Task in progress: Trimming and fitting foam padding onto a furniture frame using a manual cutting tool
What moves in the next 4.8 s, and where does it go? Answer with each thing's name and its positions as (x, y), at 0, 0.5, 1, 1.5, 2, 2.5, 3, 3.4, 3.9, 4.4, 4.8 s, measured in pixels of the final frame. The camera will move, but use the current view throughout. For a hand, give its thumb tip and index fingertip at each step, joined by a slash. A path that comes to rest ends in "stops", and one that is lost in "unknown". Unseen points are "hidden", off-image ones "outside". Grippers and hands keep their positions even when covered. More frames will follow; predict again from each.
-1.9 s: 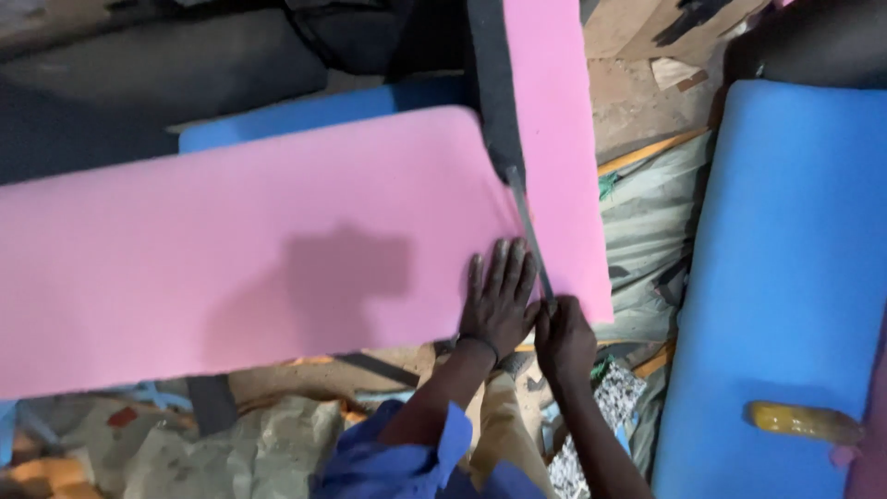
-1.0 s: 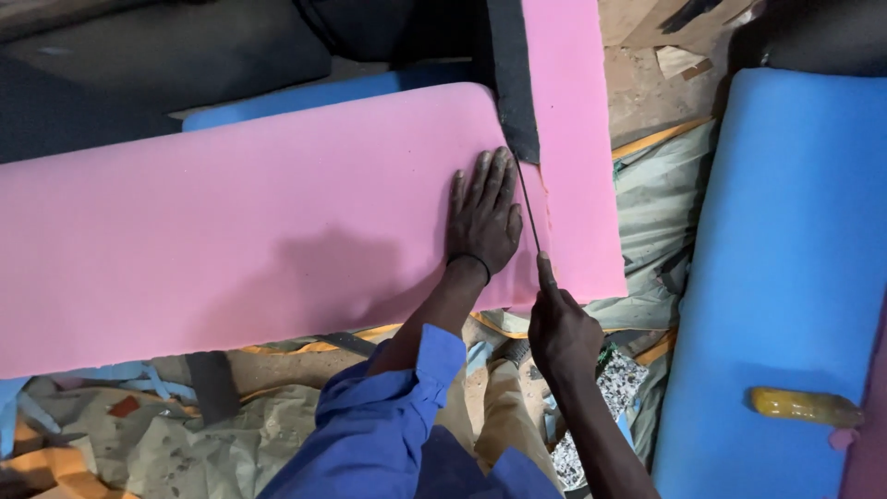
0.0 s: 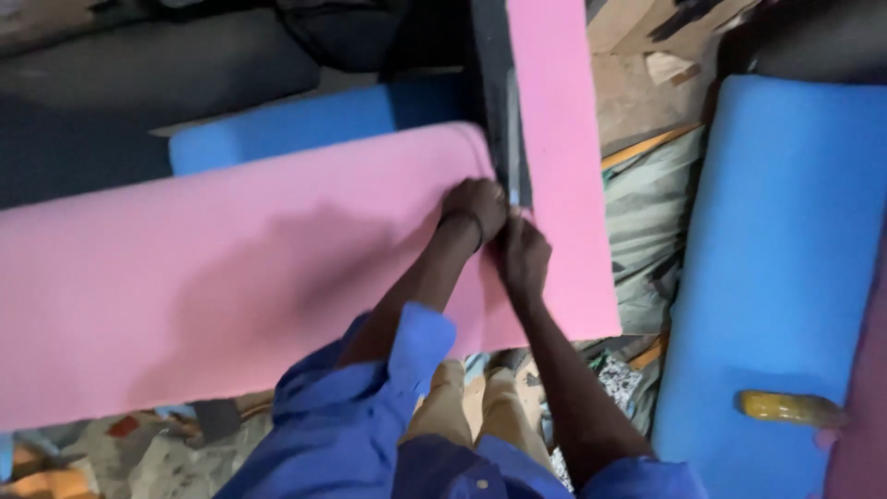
long thin metal cutting blade: (514, 155) (504, 145) (545, 276) (527, 253) (527, 260) (529, 256) (529, 255) (533, 265) (522, 258) (527, 263) (534, 259)
left hand: (511, 197)/(505, 204) (501, 202)/(496, 209) (509, 249)/(512, 213) (512, 243)/(508, 199) stops
right hand: (519, 208)/(506, 231) (512, 201)/(499, 224) (547, 336)/(558, 299) (537, 320)/(527, 275) (538, 331)/(527, 282) (538, 323)/(530, 279) (539, 323)/(532, 275) (549, 330)/(542, 276) (538, 316)/(529, 270) (541, 326)/(533, 282) (541, 324)/(536, 284)

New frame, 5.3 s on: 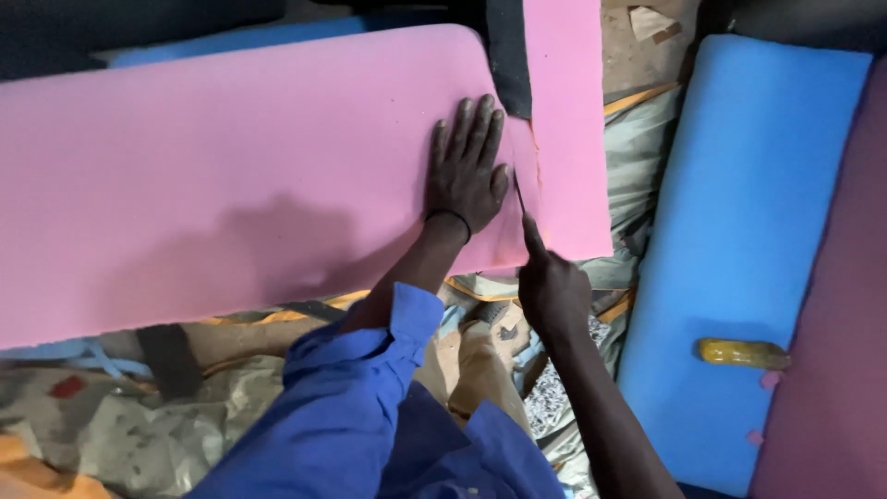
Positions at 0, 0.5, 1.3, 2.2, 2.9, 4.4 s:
long thin metal cutting blade: (523, 207) (521, 247) (519, 240) (562, 172) (533, 172) (562, 216)
left hand: (502, 166)/(495, 113) (500, 166)/(494, 114) (504, 168)/(498, 114) (530, 230)/(533, 182) (528, 194)/(513, 196) (519, 207)/(520, 169)
right hand: (529, 271)/(525, 227) (525, 307)/(524, 261) (519, 293)/(517, 247) (550, 221)/(552, 229) (521, 226)/(524, 244) (566, 248)/(559, 255)

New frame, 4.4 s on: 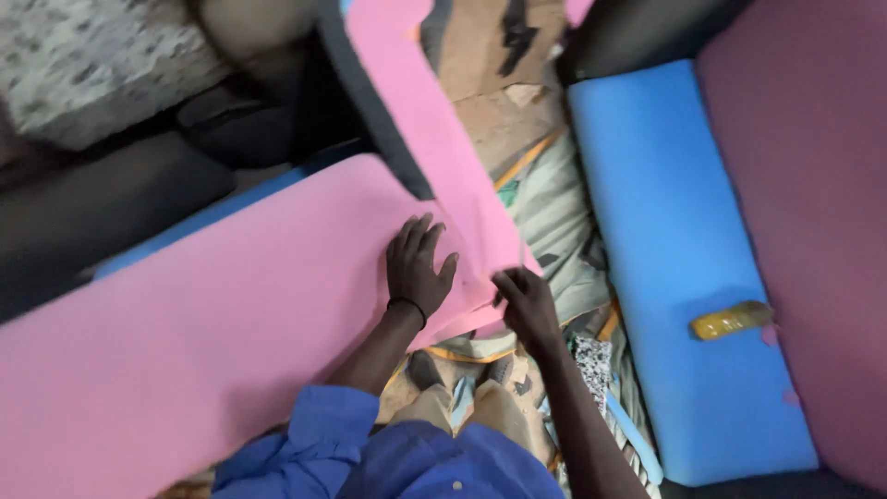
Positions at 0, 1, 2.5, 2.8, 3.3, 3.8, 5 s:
long thin metal cutting blade: (485, 249) (474, 183) (329, 315) (302, 330) (300, 345) (189, 393) (158, 405)
left hand: (454, 256)/(441, 228) (426, 247)/(412, 243) (336, 352)/(339, 368) (337, 365)/(339, 378) (332, 381)/(334, 398) (260, 417)/(258, 433) (171, 454)/(169, 477)
right hand: (498, 272)/(497, 280) (475, 219)/(482, 234) (334, 345)/(352, 366) (306, 368)/(318, 390) (303, 376)/(312, 398) (202, 422)/(222, 445) (158, 440)/(170, 467)

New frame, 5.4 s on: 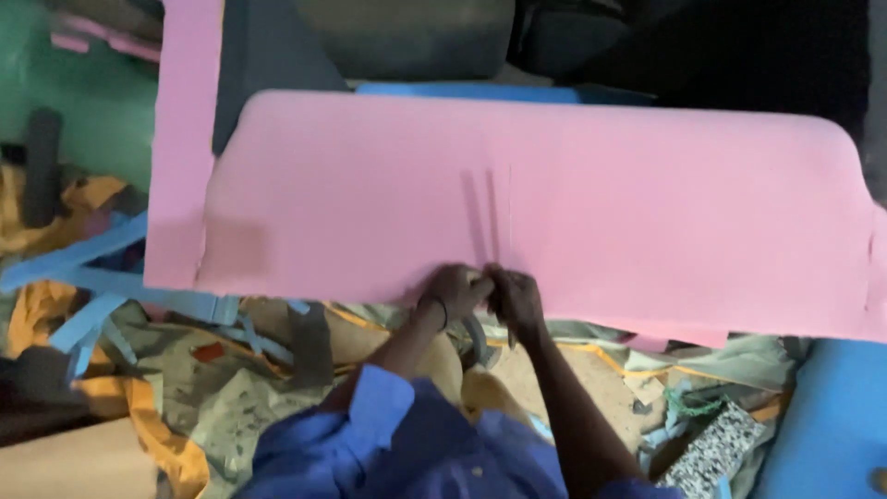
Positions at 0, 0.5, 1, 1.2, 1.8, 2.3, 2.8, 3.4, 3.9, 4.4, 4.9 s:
long thin metal cutting blade: (509, 233) (413, 247) (430, 243) (402, 239) (331, 220) (292, 225) (202, 241) (211, 223) (225, 194) (197, 196) (215, 197)
left hand: (494, 284)/(476, 306) (425, 294)/(415, 304) (414, 301)/(403, 311) (359, 286)/(356, 280) (304, 278)/(291, 227) (236, 252)/(223, 232) (221, 264)/(212, 256) (210, 256)/(199, 255) (214, 217)/(204, 179) (219, 215)/(201, 174) (242, 200)/(231, 160)
right hand: (494, 270)/(490, 298) (411, 274)/(407, 296) (423, 271)/(416, 291) (392, 260)/(386, 288) (312, 250)/(308, 279) (284, 263)/(286, 278) (209, 290)/(218, 289) (212, 270)/(218, 287) (217, 237)/(229, 237) (207, 248)/(196, 207) (223, 250)/(210, 205)

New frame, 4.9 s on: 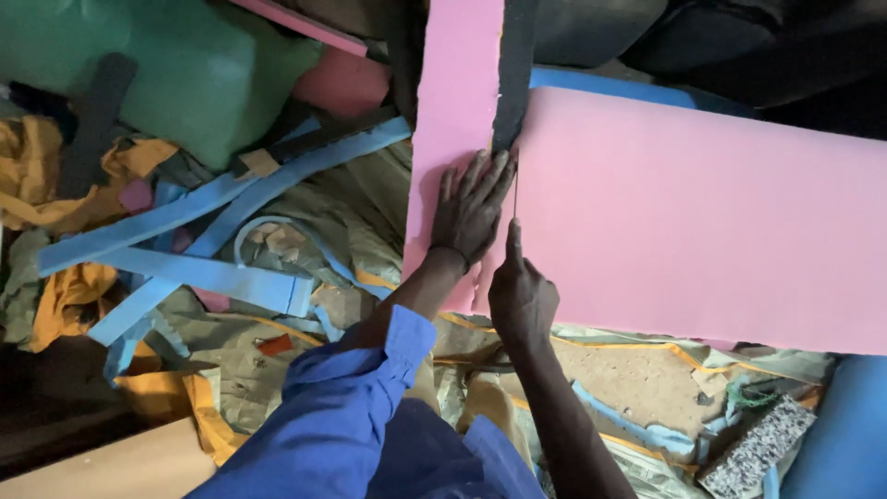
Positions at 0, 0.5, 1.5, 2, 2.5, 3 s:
long thin metal cutting blade: (516, 208) (513, 207) (521, 185) (518, 207) (521, 195) (512, 234)
right hand: (511, 266)/(519, 218) (507, 268)/(516, 220) (522, 238)/(521, 199) (517, 269)/(517, 218) (521, 251)/(518, 201) (518, 287)/(516, 238)

